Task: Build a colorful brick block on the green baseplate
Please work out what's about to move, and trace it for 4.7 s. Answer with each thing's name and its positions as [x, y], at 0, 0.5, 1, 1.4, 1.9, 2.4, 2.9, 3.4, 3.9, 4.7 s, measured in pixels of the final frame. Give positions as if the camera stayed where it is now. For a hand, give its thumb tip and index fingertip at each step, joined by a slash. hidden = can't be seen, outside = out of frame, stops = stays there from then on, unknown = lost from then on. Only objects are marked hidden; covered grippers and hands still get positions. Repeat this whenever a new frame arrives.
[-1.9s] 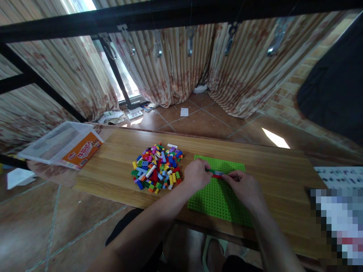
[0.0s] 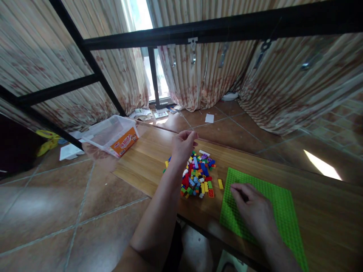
long white brick: [183, 174] [183, 174] [183, 174] [183, 174] [183, 174] [197, 174] [217, 174] [257, 192] [255, 200] [254, 198]
long red brick: hidden [190, 169] [190, 169] [190, 169] [203, 173] [212, 170] [237, 185] [275, 203] [277, 210] [278, 204]
left hand: [197, 133]/[199, 136] [185, 131]/[188, 135] [182, 131]/[184, 135] [182, 131]/[183, 134] [190, 163]/[182, 162] [189, 177]/[189, 169] [218, 169]/[220, 169] [254, 186]/[251, 187] [243, 184]/[241, 181] [243, 192]/[243, 184]
right hand: [233, 189]/[230, 189] [205, 194]/[205, 187] [188, 179]/[190, 175] [186, 174]/[188, 176] [204, 166]/[204, 167] [214, 164]/[214, 164] [234, 171]/[231, 170] [256, 194]/[252, 192] [262, 203]/[258, 204] [261, 198]/[260, 200]

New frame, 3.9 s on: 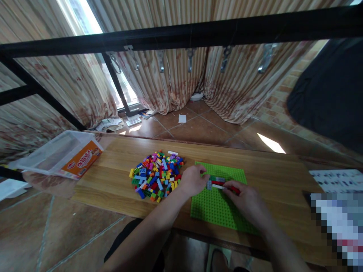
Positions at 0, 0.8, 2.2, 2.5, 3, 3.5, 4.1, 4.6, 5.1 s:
long red brick: [235, 190] [235, 185] [245, 181] [207, 171] [171, 175] hidden hidden hidden hidden
long light blue brick: [164, 164] [164, 164] [164, 164] [164, 164] hidden hidden [210, 183] [217, 188] [218, 186]
left hand: [207, 175]/[206, 173] [209, 182]/[209, 175] [209, 172]/[208, 166] [160, 148]/[162, 148] [161, 167]/[168, 160] [164, 163]/[167, 161] [201, 179]/[204, 181] [205, 181]/[204, 179] [212, 184]/[204, 174]
right hand: [223, 188]/[222, 189] [223, 184]/[223, 185] [240, 170]/[236, 165] [202, 173]/[201, 163] [168, 176]/[168, 171] [173, 171]/[174, 167] [215, 186]/[213, 186] [223, 190]/[219, 190] [222, 187]/[220, 187]

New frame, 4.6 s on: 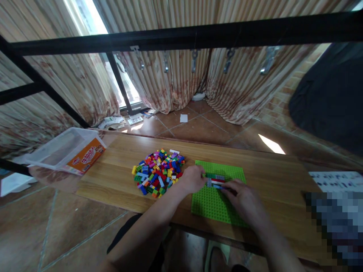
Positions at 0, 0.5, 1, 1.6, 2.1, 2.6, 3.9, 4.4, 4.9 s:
left hand: [206, 180]/[204, 177] [213, 182]/[205, 173] [213, 182]/[204, 172] [213, 181]/[204, 173] [213, 183]/[205, 174] [198, 156]/[196, 155] [136, 135]/[138, 138] [129, 135]/[131, 139] [133, 136]/[135, 139]
right hand: [223, 188]/[219, 188] [222, 186]/[221, 186] [225, 185]/[226, 186] [223, 183]/[226, 185] [223, 184]/[225, 188] [239, 172]/[239, 176] [163, 197]/[162, 190] [159, 196]/[158, 189] [157, 197]/[157, 191]

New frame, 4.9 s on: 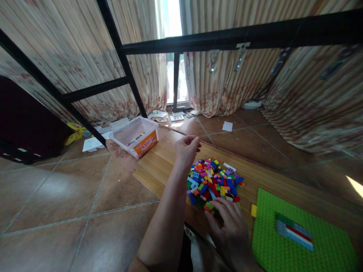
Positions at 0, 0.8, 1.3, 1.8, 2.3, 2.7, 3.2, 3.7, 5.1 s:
lime green brick: [209, 206] [242, 194] [257, 199] [251, 210] [259, 216] [307, 213] [309, 250] [285, 241] [288, 239]
small orange brick: [207, 209] [242, 198] hidden hidden hidden hidden hidden hidden hidden
left hand: [200, 138]/[201, 142] [229, 159]/[226, 166] [267, 202]/[258, 199] [253, 218]/[252, 200] [271, 225]/[263, 208] [243, 204]/[244, 192] [213, 185]/[218, 184] [268, 224]/[268, 229] [277, 231]/[275, 233]
right hand: [209, 211]/[209, 205] [248, 201]/[245, 192] [254, 201]/[257, 200] [245, 214]/[243, 209] [250, 218]/[250, 218] [312, 220]/[307, 208] [310, 248]/[300, 239] [288, 240]/[283, 234] [293, 239]/[286, 242]

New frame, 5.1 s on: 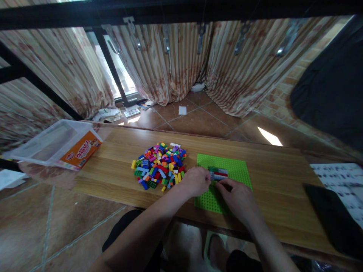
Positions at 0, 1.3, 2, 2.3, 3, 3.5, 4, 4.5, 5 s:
left hand: [209, 181]/[210, 184] [207, 180]/[209, 182] [206, 182]/[208, 186] [206, 177]/[208, 184] [157, 129]/[156, 135] [145, 128]/[144, 133] [137, 127]/[138, 134] [137, 128]/[137, 134] [134, 128]/[134, 134]
right hand: [217, 183]/[216, 186] [217, 181]/[217, 187] [215, 182]/[217, 186] [237, 168]/[240, 178] [207, 176]/[209, 180] [182, 183]/[183, 178] [182, 176]/[185, 180] [167, 174]/[165, 170] [164, 172]/[163, 172]

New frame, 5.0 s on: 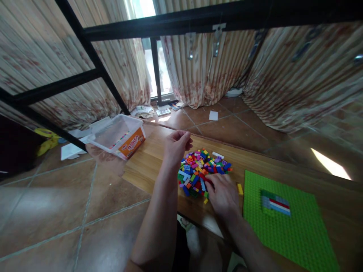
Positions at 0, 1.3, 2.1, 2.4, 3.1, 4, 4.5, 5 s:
long red brick: [204, 178] [278, 209] [277, 209] [276, 209] [275, 209] hidden hidden [280, 213]
left hand: [192, 132]/[189, 138] [264, 201]/[262, 199] [263, 201]/[257, 195] [263, 200]/[257, 194] [261, 201]/[257, 195] [235, 151]/[232, 156] [217, 140]/[214, 145] [218, 140]/[213, 144]
right hand: [206, 181]/[203, 180] [288, 212]/[281, 213] [290, 207]/[285, 209] [292, 209]/[293, 214] [284, 209]/[290, 214] [263, 195]/[257, 195] [262, 194]/[258, 193] [221, 198]/[220, 185]

